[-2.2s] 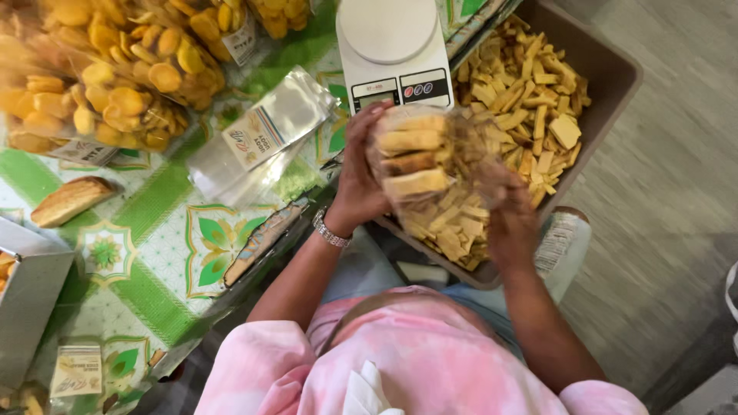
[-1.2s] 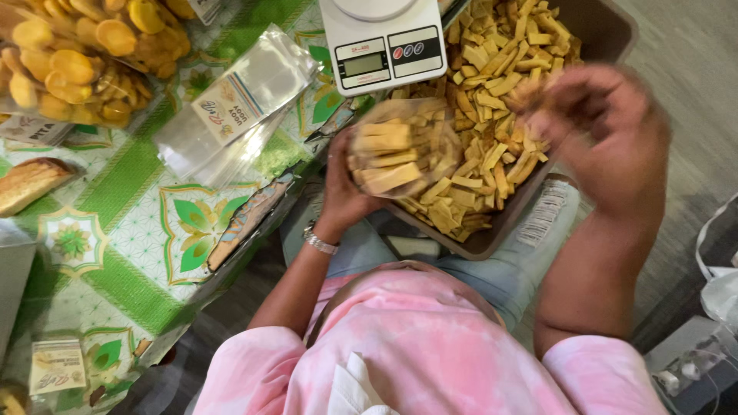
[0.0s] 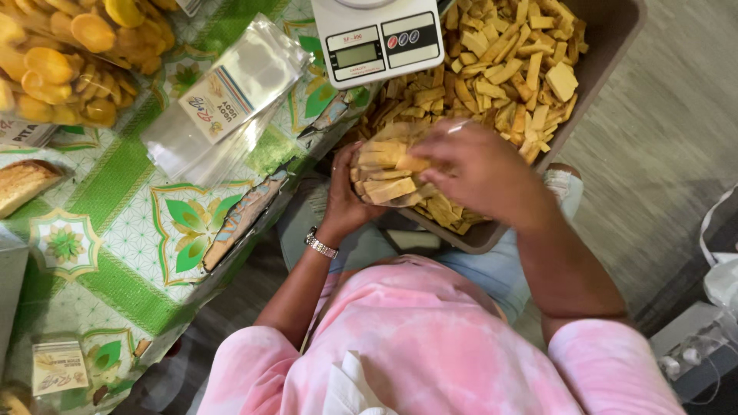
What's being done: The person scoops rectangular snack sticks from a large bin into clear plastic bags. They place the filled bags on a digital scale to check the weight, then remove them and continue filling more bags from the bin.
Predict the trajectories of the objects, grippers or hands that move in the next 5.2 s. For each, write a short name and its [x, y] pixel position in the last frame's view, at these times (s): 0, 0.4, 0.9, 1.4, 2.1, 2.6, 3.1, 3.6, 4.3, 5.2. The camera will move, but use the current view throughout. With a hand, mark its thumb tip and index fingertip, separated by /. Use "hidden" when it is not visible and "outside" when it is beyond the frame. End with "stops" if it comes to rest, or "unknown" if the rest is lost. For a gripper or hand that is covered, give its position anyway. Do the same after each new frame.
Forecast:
clear bag full of snack sticks: [390, 171] [374, 159] [372, 160] [386, 177] outside outside outside outside outside outside
left hand: [395, 203]/[359, 144] [382, 199]/[337, 141] [377, 199]/[337, 136] [394, 206]/[370, 146] outside outside outside outside outside [433, 26]/outside
right hand: [422, 178]/[412, 149] [457, 121]/[457, 111] [447, 158]/[447, 143] [412, 182]/[409, 171] [481, 178]/[482, 157] [440, 132]/[440, 110] [422, 77]/[397, 20] [427, 64]/[401, 21] outside unknown

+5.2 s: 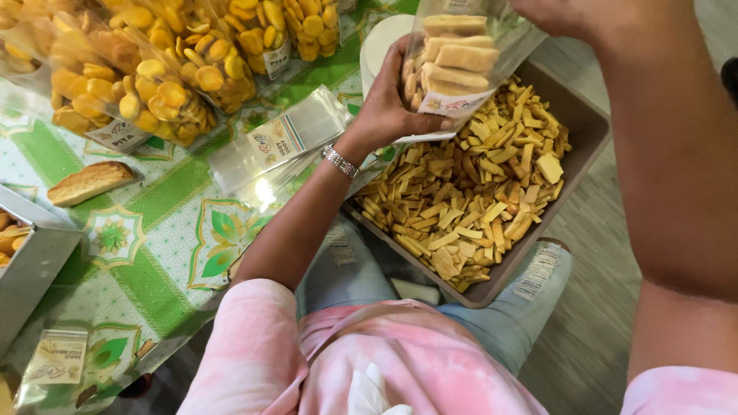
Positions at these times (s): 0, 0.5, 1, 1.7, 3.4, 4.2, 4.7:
clear bag full of snack sticks: [459, 63] [439, 50] [423, 39] [430, 68] [430, 68] [430, 68] [433, 55]
left hand: [448, 128]/[426, 36] [448, 141]/[407, 25] [437, 71]/[397, 13] [402, 142]/[394, 124] [367, 178]/[356, 163] stops

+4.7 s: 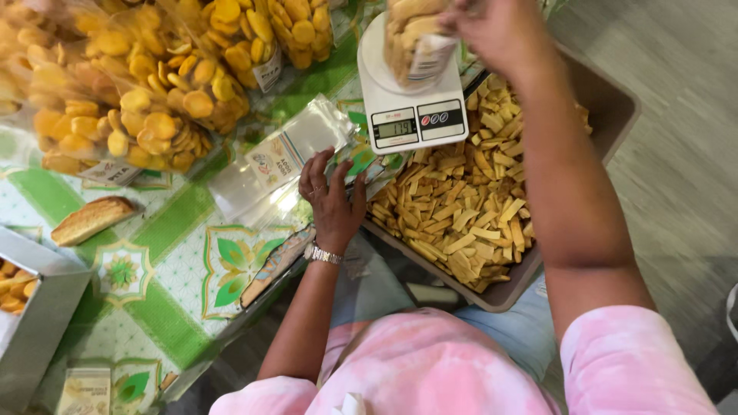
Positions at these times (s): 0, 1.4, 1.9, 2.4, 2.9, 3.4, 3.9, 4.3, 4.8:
clear bag full of snack sticks: [417, 41] [461, 61] [461, 61] hidden hidden hidden hidden hidden hidden
clear labelled plastic bag: [283, 157] [284, 157] [430, 232] [404, 246] [403, 244] [424, 250] [439, 257] [434, 252] [421, 232]
left hand: [361, 176]/[350, 162] [303, 168]/[304, 166] [412, 246]/[410, 221] [382, 201]/[391, 219] [370, 192]/[382, 216] [394, 195]/[398, 221] [426, 229]/[428, 225] [427, 233]/[427, 233] [416, 235]/[414, 228]
right hand: [449, 15]/[461, 7] [488, 193]/[498, 170] [439, 208]/[434, 195] [401, 224]/[406, 222] [390, 226]/[394, 220] [419, 197]/[420, 203] [438, 209]/[442, 215] [429, 212]/[436, 209] [429, 224]/[437, 216]

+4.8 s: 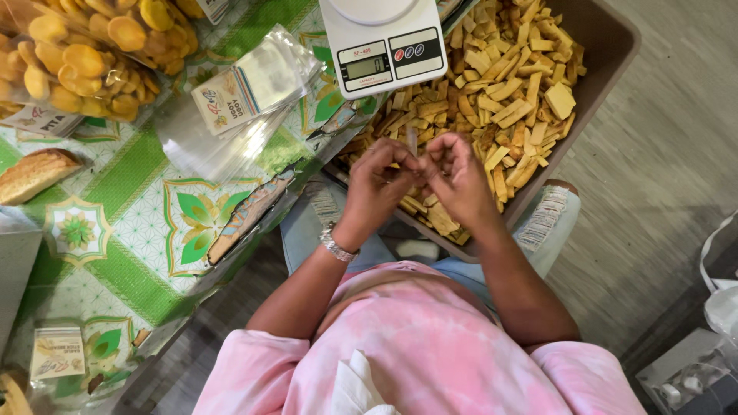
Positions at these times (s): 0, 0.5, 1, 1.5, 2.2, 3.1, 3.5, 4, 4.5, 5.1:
clear labelled plastic bag: [415, 161] [411, 152] [427, 145] [456, 153] [438, 211] [446, 222] [440, 217] [400, 205] [356, 231] [357, 226]
left hand: [408, 172]/[406, 164] [408, 166]/[414, 157] [420, 165]/[433, 130] [482, 238]/[489, 225] [400, 154]/[417, 140] [400, 166]/[415, 163] [403, 174]/[410, 157] [355, 176]/[369, 162] [316, 194]/[349, 180] [320, 186]/[355, 175]
right hand: [423, 159]/[431, 150] [431, 159]/[441, 153] [453, 178]/[450, 161] [450, 136]/[424, 123] [403, 208]/[401, 179] [408, 207]/[399, 191] [432, 194]/[410, 193] [452, 212]/[432, 211] [518, 119]/[501, 103] [406, 79]/[412, 55]

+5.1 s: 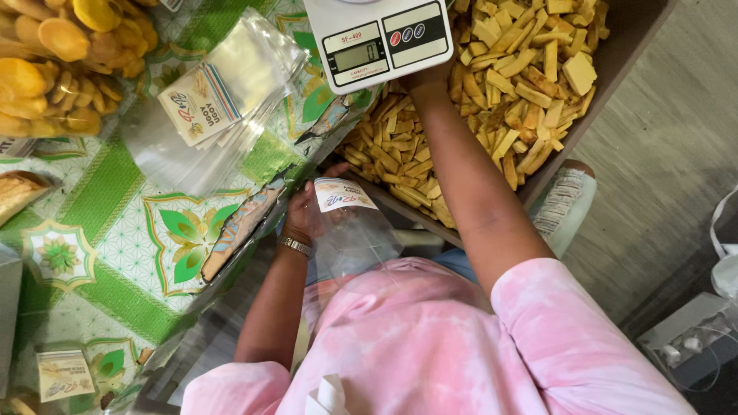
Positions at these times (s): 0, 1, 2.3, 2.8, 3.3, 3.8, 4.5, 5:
clear labelled plastic bag: [349, 221] [350, 221] [408, 150] [415, 150] [415, 155] [429, 170] [427, 187] [445, 196]
handful of yellow snack sticks: hidden hidden [506, 62] [528, 97] [502, 142] [490, 174] [464, 196] [425, 199]
left hand: [306, 182]/[344, 165] [307, 181]/[346, 162] [334, 144]/[357, 139] [343, 145]/[366, 140] [349, 148]/[367, 132] [361, 172]/[357, 118] [369, 155]/[385, 137] [388, 176]/[401, 145]
right hand: [395, 52]/[401, 23] [399, 59]/[399, 32] [493, 91]/[502, 63] [528, 116]/[533, 85] [492, 165]/[490, 131] [476, 195]/[470, 165] [458, 223]/[449, 189] [450, 217]/[459, 195]

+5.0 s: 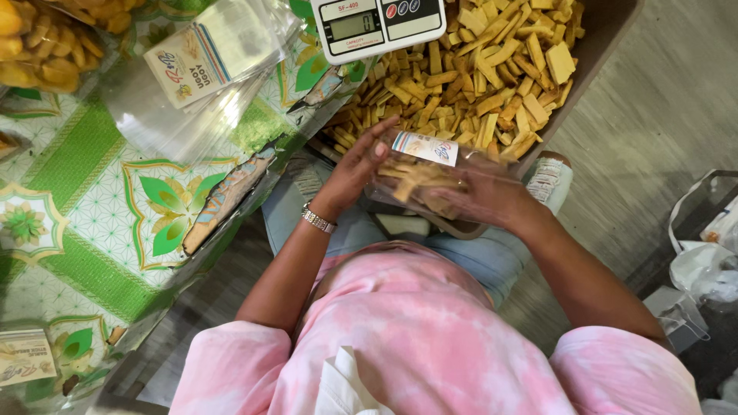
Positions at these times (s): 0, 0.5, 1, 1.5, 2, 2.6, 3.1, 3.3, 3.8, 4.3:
clear labelled plastic bag: [436, 173] [424, 173] [417, 179] [388, 168] [384, 166] [388, 157] [399, 155] stops
handful of yellow snack sticks: [415, 179] [404, 175] [390, 178] [354, 171] [349, 170] [350, 161] [360, 161] stops
small bunch of yellow snack sticks: hidden hidden hidden hidden hidden outside [496, 8] outside [501, 49] [510, 14]
left hand: [383, 148]/[394, 121] [373, 146]/[385, 122] [372, 157]/[381, 136] [325, 157]/[336, 129] [323, 154]/[331, 131] [324, 144]/[334, 124] [335, 143]/[344, 123] stops
right hand: [439, 195]/[448, 175] [439, 198]/[432, 171] [428, 202]/[421, 181] [479, 132]/[468, 129] [481, 65]/[480, 49] outside [482, 26]/outside [498, 13]/outside [492, 60]/[498, 41] [491, 41]/[507, 10]

